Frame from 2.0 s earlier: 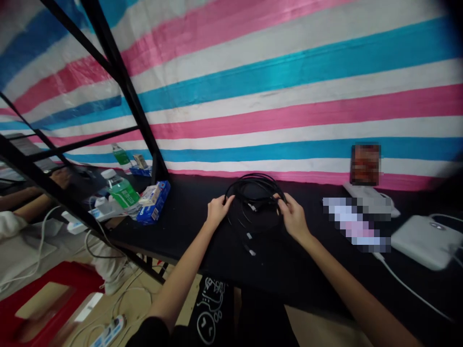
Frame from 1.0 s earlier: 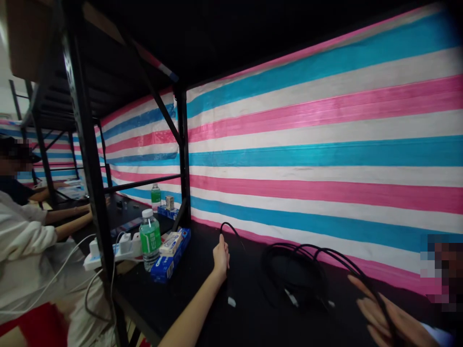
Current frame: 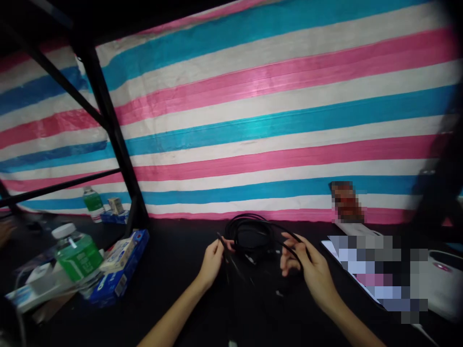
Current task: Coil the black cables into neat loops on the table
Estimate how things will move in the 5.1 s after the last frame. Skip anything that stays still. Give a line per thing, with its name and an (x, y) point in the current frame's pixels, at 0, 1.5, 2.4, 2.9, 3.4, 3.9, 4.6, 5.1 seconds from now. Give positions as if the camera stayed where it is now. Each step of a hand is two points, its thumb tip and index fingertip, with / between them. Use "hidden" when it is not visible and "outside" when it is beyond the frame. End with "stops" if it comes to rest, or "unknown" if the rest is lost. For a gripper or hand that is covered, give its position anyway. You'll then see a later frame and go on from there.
black cable: (260, 255) (266, 242) (251, 271) (251, 273) (269, 263) (262, 253) (254, 252) (254, 263)
left hand: (223, 236)/(228, 249) (213, 235)/(214, 243) (225, 238)/(227, 252) (226, 238)/(224, 250) (242, 256)/(244, 264) (237, 251)/(241, 258) (233, 262)/(234, 251) (236, 259)/(233, 251)
right hand: (296, 239)/(282, 234) (326, 235)/(312, 229) (284, 241)/(272, 235) (263, 260)/(262, 253) (285, 243)/(302, 264) (277, 245)/(284, 258) (265, 260)/(262, 263) (268, 259)/(268, 251)

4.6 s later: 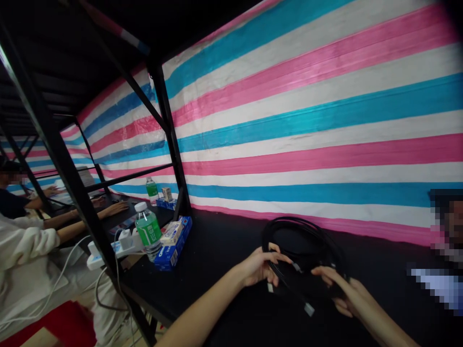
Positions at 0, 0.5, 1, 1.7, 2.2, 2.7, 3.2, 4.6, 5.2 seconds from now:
black cable: (304, 258) (303, 271) (299, 265) (292, 265) (296, 255) (295, 239) stops
left hand: (279, 263)/(279, 252) (281, 260)/(277, 252) (278, 249)/(273, 245) (261, 239)/(260, 243) (270, 241)/(268, 249) (283, 250)/(280, 248) (280, 252)/(271, 239) (266, 239)/(262, 230) (269, 245)/(263, 235)
right hand: (318, 271)/(313, 274) (322, 270)/(321, 263) (314, 272)/(319, 268) (309, 274)/(312, 273) (308, 272)/(303, 278) (327, 259)/(317, 251) (337, 260)/(329, 251) (345, 265)/(345, 264) (347, 265)/(347, 266)

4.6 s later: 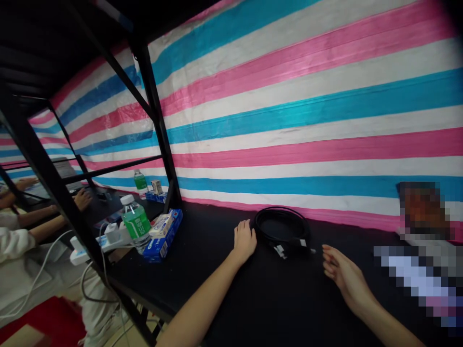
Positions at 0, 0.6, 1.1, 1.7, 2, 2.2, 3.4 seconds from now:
left hand: (254, 229)/(251, 221) (256, 234)/(252, 225) (257, 235)/(252, 225) (258, 235)/(252, 225) (258, 235)/(252, 225) (257, 235)/(252, 225) (288, 255)/(284, 239)

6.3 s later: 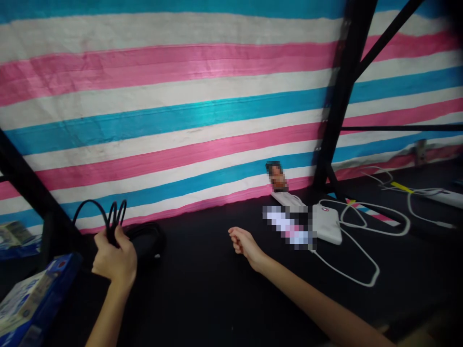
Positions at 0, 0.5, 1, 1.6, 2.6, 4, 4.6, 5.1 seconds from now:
black cable: (101, 227) (203, 240) (207, 237) (197, 235) (204, 226) (206, 228) stops
left hand: (123, 228)/(107, 232) (208, 254)/(210, 248) (191, 239)/(193, 236) (175, 235)/(182, 247) (161, 228)/(167, 231) (167, 230)/(174, 238) (181, 233)/(184, 240) (184, 234)/(182, 235)
right hand: (231, 234)/(230, 233) (233, 221)/(221, 230) (221, 236)/(222, 224) (226, 226)/(214, 231) (250, 206)/(240, 206) (245, 209)/(237, 206) (229, 229)/(232, 211) (229, 228)/(230, 212)

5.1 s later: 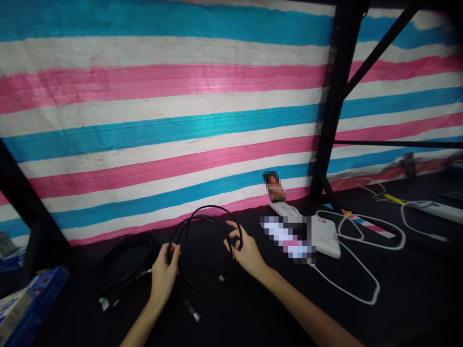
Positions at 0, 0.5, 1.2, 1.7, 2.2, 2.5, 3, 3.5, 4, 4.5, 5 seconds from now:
black cable: (205, 243) (205, 244) (200, 235) (199, 256) (204, 260) (206, 245) (202, 256) (204, 257) (204, 258) (206, 258) (208, 260)
left hand: (179, 246)/(178, 248) (177, 247)/(178, 247) (130, 245)/(148, 247) (171, 244)/(175, 241) (184, 256)/(180, 243) (194, 250)/(189, 243) (179, 244)/(178, 264) (184, 247)/(185, 249) (187, 251)/(183, 244) (186, 250)/(184, 251) (190, 254)/(188, 245)
right hand: (227, 241)/(227, 223) (228, 239)/(226, 227) (250, 220)/(245, 213) (227, 238)/(223, 239) (222, 247)/(221, 228) (230, 237)/(227, 225) (222, 248)/(225, 229) (224, 248)/(223, 234) (225, 251)/(226, 229) (228, 247)/(227, 231) (230, 245)/(228, 233)

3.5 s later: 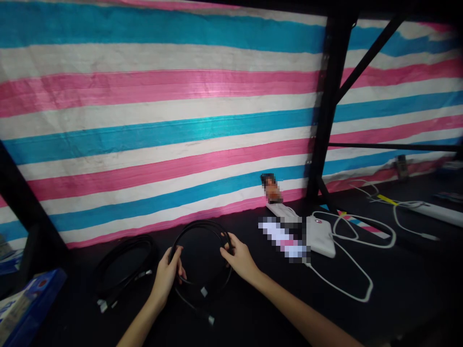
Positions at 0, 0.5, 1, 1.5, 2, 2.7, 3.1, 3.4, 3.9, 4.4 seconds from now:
black cable: (202, 257) (202, 259) (205, 258) (206, 261) (209, 254) (207, 236) stops
black cable: (124, 267) (124, 267) (124, 267) (124, 267) (124, 267) (124, 267) (124, 267) (123, 267) (93, 257) (117, 259)
left hand: (182, 247)/(184, 250) (185, 252)/(181, 245) (185, 250)/(182, 252) (189, 255)/(187, 246) (187, 249)/(192, 247) (192, 252)/(193, 248) (168, 252)/(162, 236) (149, 258)/(147, 258) (123, 245)/(121, 242) (151, 244)/(147, 249)
right hand: (222, 249)/(221, 235) (223, 252)/(224, 230) (226, 248)/(225, 232) (228, 245)/(226, 234) (228, 242)/(225, 239) (225, 247)/(224, 232) (230, 247)/(228, 227) (228, 245)/(226, 235) (228, 247)/(225, 241) (227, 247)/(224, 243)

